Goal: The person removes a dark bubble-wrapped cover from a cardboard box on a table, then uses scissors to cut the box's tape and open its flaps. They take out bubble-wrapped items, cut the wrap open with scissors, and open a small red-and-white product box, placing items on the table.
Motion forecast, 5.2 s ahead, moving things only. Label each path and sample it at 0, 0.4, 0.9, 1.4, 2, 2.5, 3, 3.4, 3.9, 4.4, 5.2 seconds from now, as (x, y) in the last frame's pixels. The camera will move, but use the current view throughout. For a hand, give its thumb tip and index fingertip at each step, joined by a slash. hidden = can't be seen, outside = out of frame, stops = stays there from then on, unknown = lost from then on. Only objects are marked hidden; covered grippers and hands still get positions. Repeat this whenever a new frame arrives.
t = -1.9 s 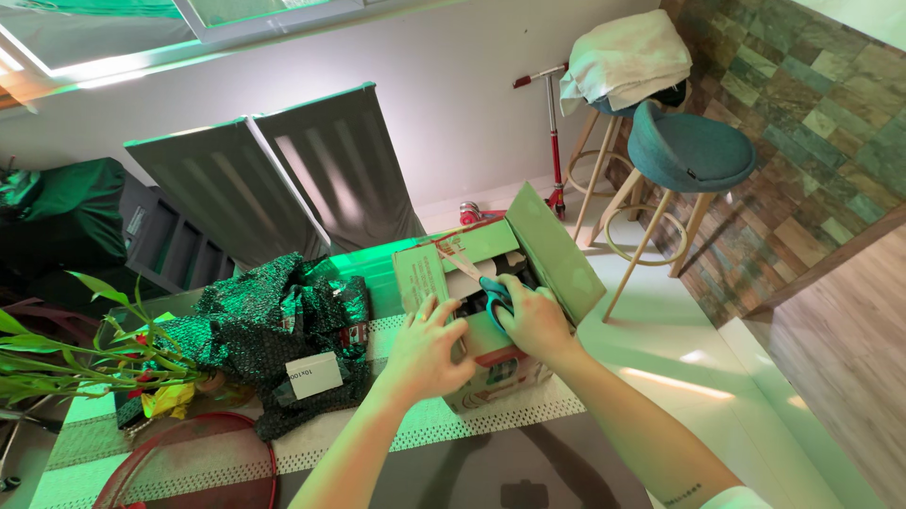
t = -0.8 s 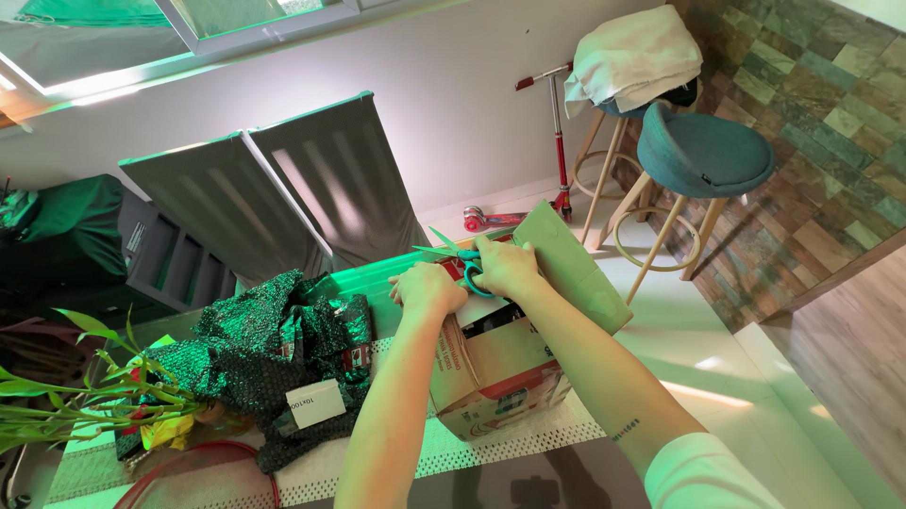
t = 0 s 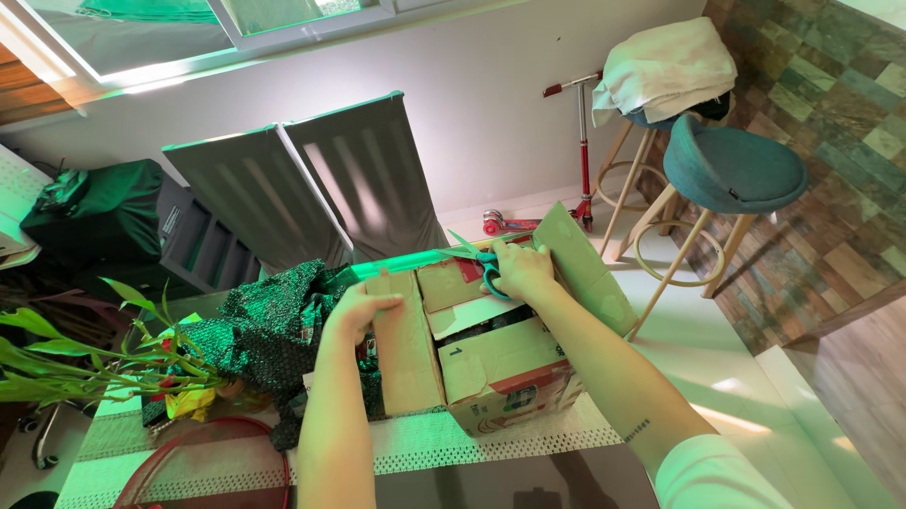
teal-handled scissors: (481, 257) (479, 258) (558, 266) (589, 287) (567, 277) (494, 278) (562, 315) (557, 297) (550, 227) (549, 226) (544, 212)
cardboard box: (495, 336) (494, 341) (511, 331) (503, 333) (506, 331) (480, 313) (480, 317) (482, 304) (484, 273) (483, 268) (474, 266)
flattened white carton with dark end: (467, 315) (467, 315) (467, 315) (467, 315) (467, 315) (467, 315) (467, 315) (467, 315) (467, 315) (451, 235) (311, 350)
left hand: (401, 297)/(396, 285) (412, 301)/(404, 293) (455, 296)/(458, 259) (433, 246)/(447, 222) (461, 257)/(442, 263) (420, 267)/(401, 284) (403, 279)/(388, 296) (394, 306)/(390, 298) (431, 286)/(403, 270) (473, 262)/(432, 238) (348, 371)/(307, 363)
right hand: (482, 293)/(496, 252) (481, 289)/(491, 251) (567, 291)/(575, 258) (571, 311)/(581, 285) (561, 301)/(580, 269) (496, 311)/(503, 271) (538, 335)/(573, 311) (537, 316)/(567, 293) (541, 245)/(552, 220) (540, 243)/(558, 224) (538, 234)/(559, 215)

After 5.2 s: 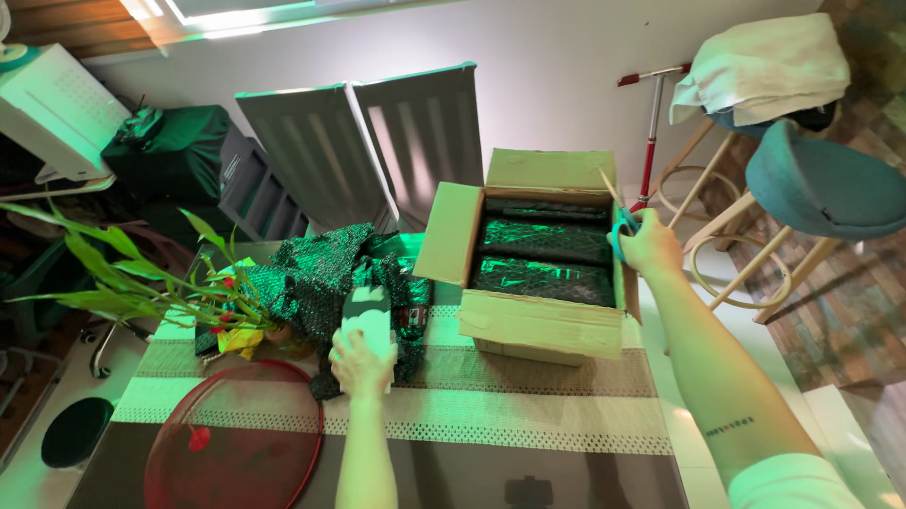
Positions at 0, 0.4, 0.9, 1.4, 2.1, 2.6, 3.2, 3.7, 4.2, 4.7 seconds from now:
teal-handled scissors: (621, 215) (624, 221) (623, 227) (620, 226) (620, 229) (635, 239) (689, 285) (763, 388) (732, 440) (692, 419)
cardboard box: (542, 262) (541, 262) (544, 265) (550, 261) (547, 266) (542, 265) (595, 281) (595, 281) (558, 251) (557, 227)
flattened white carton with dark end: (367, 318) (388, 345) (450, 390) stops
black bubble-wrapped package: (545, 239) (545, 239) (545, 239) (546, 251) (536, 252) (561, 221) (492, 213) (669, 325) (662, 367) (615, 374)
left hand: (393, 343)/(355, 328) (383, 354)/(374, 337) (508, 248)/(514, 232) (563, 271)/(562, 241) (576, 276)/(575, 234) (566, 246)/(546, 192) (427, 204)/(456, 166) (634, 320)/(613, 268) (552, 316)/(549, 294) (569, 290)/(562, 260)
right hand: (611, 238)/(637, 221) (613, 241)/(640, 223) (612, 244)/(636, 228) (604, 244)/(631, 232) (603, 241)/(631, 231) (612, 250)/(640, 236) (656, 301)/(677, 261) (759, 408)/(712, 353) (732, 425)/(678, 378) (689, 415)/(642, 379)

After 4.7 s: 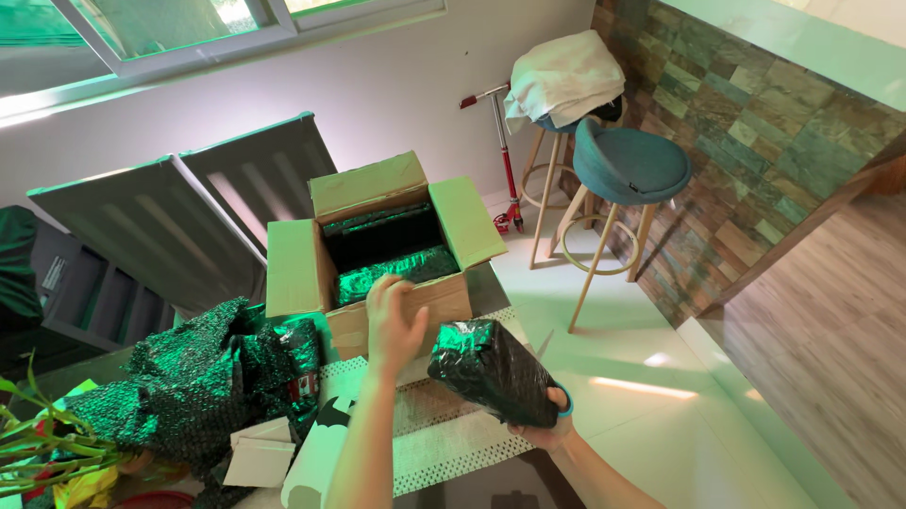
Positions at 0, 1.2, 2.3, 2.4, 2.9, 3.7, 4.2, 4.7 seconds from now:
teal-handled scissors: (556, 390) (496, 428) (498, 428) (495, 425) (498, 420) (499, 410) (491, 405) (490, 407)
black bubble-wrapped package: (495, 372) (443, 382) (466, 384) (467, 382) (469, 385) (462, 387) stops
left hand: (427, 311)/(410, 286) (469, 404)/(427, 357) (465, 388)/(460, 383) (469, 389)/(465, 385) (470, 396)/(467, 393) (468, 397)/(459, 391) (471, 408)/(468, 402) (469, 412)/(464, 399)
right hand: (552, 388)/(512, 370) (513, 436)/(501, 437) (508, 439)/(497, 438) (502, 439)/(494, 433) (501, 431)/(498, 428) (506, 422)/(514, 413) (497, 424)/(514, 409) (491, 422)/(509, 415)

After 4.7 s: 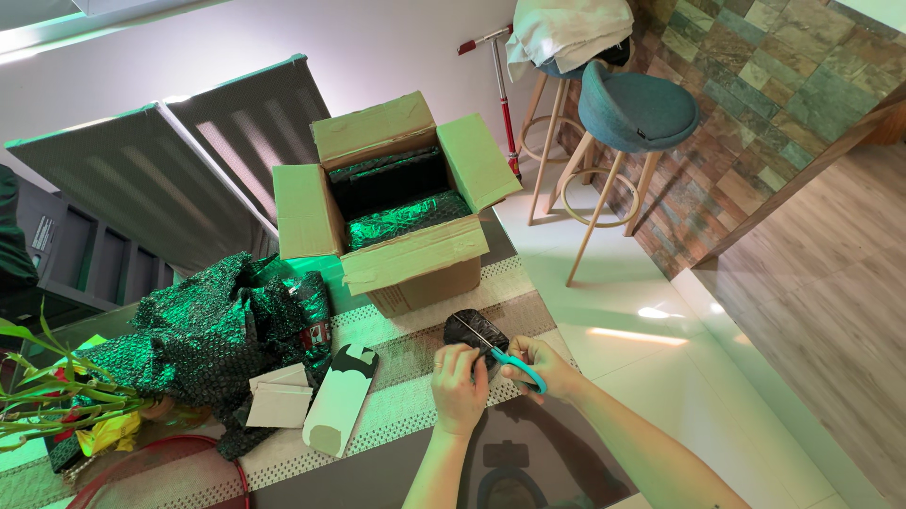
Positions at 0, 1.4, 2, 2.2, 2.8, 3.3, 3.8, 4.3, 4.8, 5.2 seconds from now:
teal-handled scissors: (500, 355) (516, 342) (536, 321) (545, 326) (558, 316) (499, 323) (486, 342) (538, 345) (540, 374) (522, 369)
left hand: (480, 358)/(476, 346) (471, 363)/(465, 328) (479, 343)/(443, 321) (438, 340)/(410, 334) (407, 343)/(413, 324) (455, 364)/(435, 329) (506, 368)/(463, 319) (493, 357)/(458, 317) (500, 351)/(455, 308) (500, 352)/(455, 313)
right hand: (502, 368)/(519, 362) (530, 360)/(517, 350) (514, 347)/(533, 311) (520, 346)/(542, 314) (533, 360)/(548, 311) (519, 344)/(499, 314) (504, 370)/(477, 332) (542, 363)/(535, 351) (544, 390)/(547, 373) (526, 390)/(540, 369)

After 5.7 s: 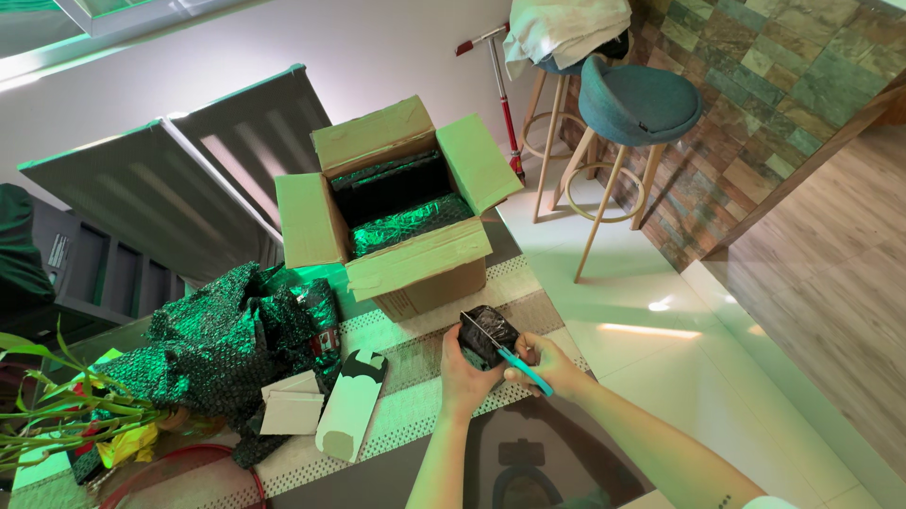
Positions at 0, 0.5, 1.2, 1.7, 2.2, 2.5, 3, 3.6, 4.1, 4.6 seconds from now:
teal-handled scissors: (505, 353) (508, 354) (522, 346) (545, 316) (582, 294) (534, 327) (522, 295) (513, 304) (551, 352) (544, 385)
black bubble-wrapped package: (486, 339) (485, 341) (491, 337) (505, 328) (498, 334) (500, 334) (501, 355) (501, 346) (506, 343) (509, 343)
left hand: (509, 360)/(462, 326) (509, 362)/(461, 325) (510, 353)/(476, 311) (522, 345)/(503, 306) (500, 345)/(481, 313) (488, 331)/(490, 328) (488, 303)/(477, 300) (511, 374)/(495, 361) (510, 356)/(503, 354) (510, 352)/(504, 353)
right hand: (507, 374)/(526, 357) (507, 372)/(526, 359) (542, 355)/(517, 342) (574, 308)/(534, 308) (569, 320)/(570, 299) (507, 357)/(531, 312) (501, 319)/(515, 293) (498, 312)/(510, 300) (555, 358)/(552, 360) (553, 387)/(541, 395)

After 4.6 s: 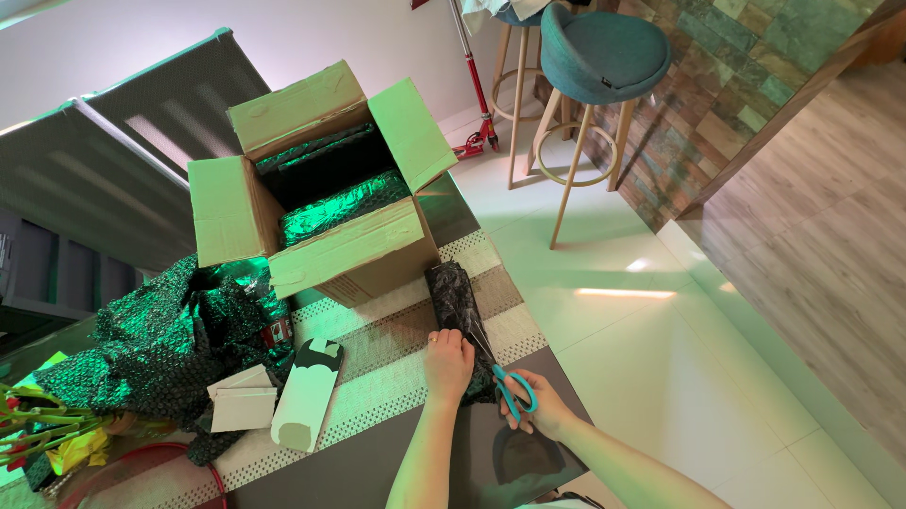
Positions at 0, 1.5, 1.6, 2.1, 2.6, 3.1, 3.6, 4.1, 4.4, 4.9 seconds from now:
teal-handled scissors: (500, 373) (480, 345) (480, 344) (483, 337) (485, 344) (476, 317) (476, 327) (476, 331) (475, 332) (472, 309)
left hand: (466, 341)/(459, 343) (467, 342)/(463, 342) (467, 343)/(463, 342) (465, 334)/(451, 314) (456, 297)/(451, 300) stops
right hand: (509, 375)/(498, 383) (484, 350)/(481, 349) (485, 350)/(482, 350) (496, 332)/(493, 348) (495, 345)/(491, 349) (486, 318)/(481, 323) (485, 329)/(480, 334) (486, 334)/(480, 339) (486, 333)/(479, 339) (478, 312)/(476, 311)

